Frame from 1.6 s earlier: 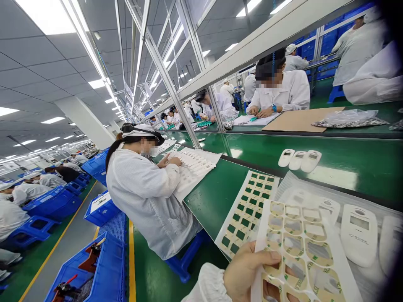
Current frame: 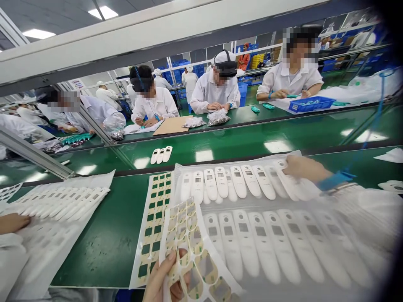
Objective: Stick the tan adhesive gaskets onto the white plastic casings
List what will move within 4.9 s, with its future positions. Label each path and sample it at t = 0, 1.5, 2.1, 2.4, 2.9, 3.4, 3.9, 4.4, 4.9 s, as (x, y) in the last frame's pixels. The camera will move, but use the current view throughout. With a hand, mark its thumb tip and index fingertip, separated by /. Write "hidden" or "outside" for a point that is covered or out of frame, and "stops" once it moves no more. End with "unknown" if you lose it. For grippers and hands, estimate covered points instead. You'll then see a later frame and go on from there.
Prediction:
white backing sheet of tan gaskets: (192, 256) (206, 256) (207, 257) (211, 256) (228, 253) (230, 242) (233, 236) (237, 236) (237, 236)
white plastic casing: hidden (262, 236) (265, 237) (263, 237) (265, 245) (267, 251) stops
tan adhesive gasket: hidden hidden hidden hidden (247, 239) (249, 234) (251, 229) (252, 227) (251, 225)
left hand: (177, 249)/(182, 246) (196, 239)/(198, 245) (198, 239)/(200, 249) (201, 237)/(203, 246) (216, 220)/(217, 225) (220, 208)/(233, 211) (233, 226)/(233, 209) (233, 222)/(229, 209) (232, 222)/(226, 211)
right hand: (282, 170)/(288, 169) (287, 215)/(293, 213) (281, 218)/(285, 225) (272, 229)/(271, 227) (266, 236)/(255, 222) (253, 221)/(251, 213) (255, 222)/(251, 216) (258, 219)/(254, 218) (259, 221)/(252, 222)

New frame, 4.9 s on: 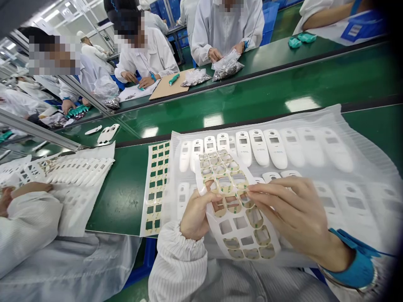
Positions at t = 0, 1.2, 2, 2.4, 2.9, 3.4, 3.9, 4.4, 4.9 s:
white backing sheet of tan gaskets: (233, 206) (218, 195) (212, 186) (212, 186) (212, 186) (212, 186) (212, 186) (216, 189) (220, 196)
tan adhesive gasket: (247, 200) (264, 197) stops
left hand: (226, 195)/(221, 183) (204, 181)/(178, 165) (262, 225)/(268, 210) (267, 225)/(267, 204) (266, 226)/(264, 204) (265, 225)/(264, 203) (265, 226)/(264, 204) (225, 206)/(218, 189) (224, 201)/(222, 183)
right hand: (258, 195)/(249, 197) (265, 187)/(271, 194) (263, 188)/(267, 193) (262, 187)/(267, 193) (261, 188)/(265, 194) (279, 195)/(268, 197) (282, 194)/(267, 184) (261, 192)/(256, 190) (233, 197)/(228, 185)

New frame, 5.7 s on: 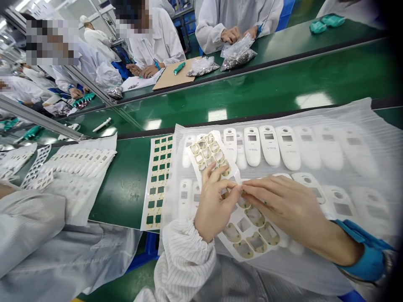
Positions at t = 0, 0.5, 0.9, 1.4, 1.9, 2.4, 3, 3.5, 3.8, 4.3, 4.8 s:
white backing sheet of tan gaskets: (229, 195) (219, 195) (217, 186) (212, 185) (212, 185) (212, 185) (212, 185) (212, 185) (212, 185) (212, 185) (220, 193)
tan adhesive gasket: (244, 201) (261, 224) (295, 194) (291, 192) (291, 193) (291, 192) (290, 192) (290, 193) (289, 194) (289, 193) hidden
left hand: (237, 186)/(242, 196) (228, 186)/(233, 191) (250, 202)/(253, 193) (280, 220)/(291, 209) (286, 222)/(295, 207) (288, 222)/(296, 204) (291, 217)/(293, 196) (293, 210)/(286, 186) (293, 212)/(286, 186) (287, 213)/(292, 197) (223, 215)/(220, 206)
right hand: (250, 197)/(245, 191) (269, 221)/(265, 225) (308, 182)/(309, 193) (298, 179)/(296, 189) (296, 181)/(295, 189) (296, 180)/(294, 189) (294, 179)/(293, 189) (304, 186)/(297, 185) (308, 195)/(293, 187) (312, 200)/(298, 202) (258, 210)/(252, 207)

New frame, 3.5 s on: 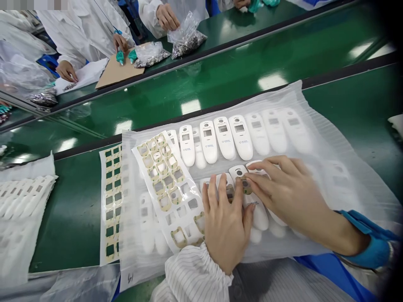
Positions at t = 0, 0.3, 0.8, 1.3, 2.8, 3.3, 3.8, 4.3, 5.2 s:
white backing sheet of tan gaskets: (172, 195) (172, 195) (172, 195) (182, 200) (181, 203) (179, 203) (180, 197) (164, 189) (168, 189)
tan adhesive gasket: hidden hidden hidden (200, 228) (200, 224) (200, 222) (204, 233) (271, 185) (267, 180)
left hand: (248, 203)/(241, 180) (248, 205)/(240, 180) (243, 208)/(246, 190) (184, 227)/(179, 219) (194, 214)/(196, 218) (196, 211)/(196, 208) (189, 204)/(194, 199) (191, 203)/(193, 194) (262, 211)/(271, 196)
right hand: (254, 177)/(250, 176) (259, 186)/(247, 179) (261, 191)/(251, 194) (215, 215)/(211, 211) (206, 218)/(202, 215) (209, 214)/(202, 213) (217, 232)/(206, 237) (274, 172)/(282, 184) (266, 171)/(271, 175)

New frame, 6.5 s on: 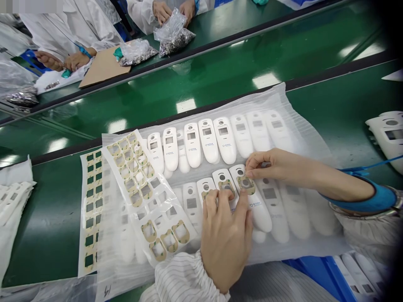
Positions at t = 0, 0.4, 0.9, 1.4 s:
left hand: (245, 211)/(246, 191) (246, 204)/(243, 184) (244, 201)/(242, 180) (243, 199)/(241, 179)
right hand: (246, 175)/(251, 180) (245, 175)/(250, 181) (249, 173)/(250, 179) (265, 189)/(249, 176)

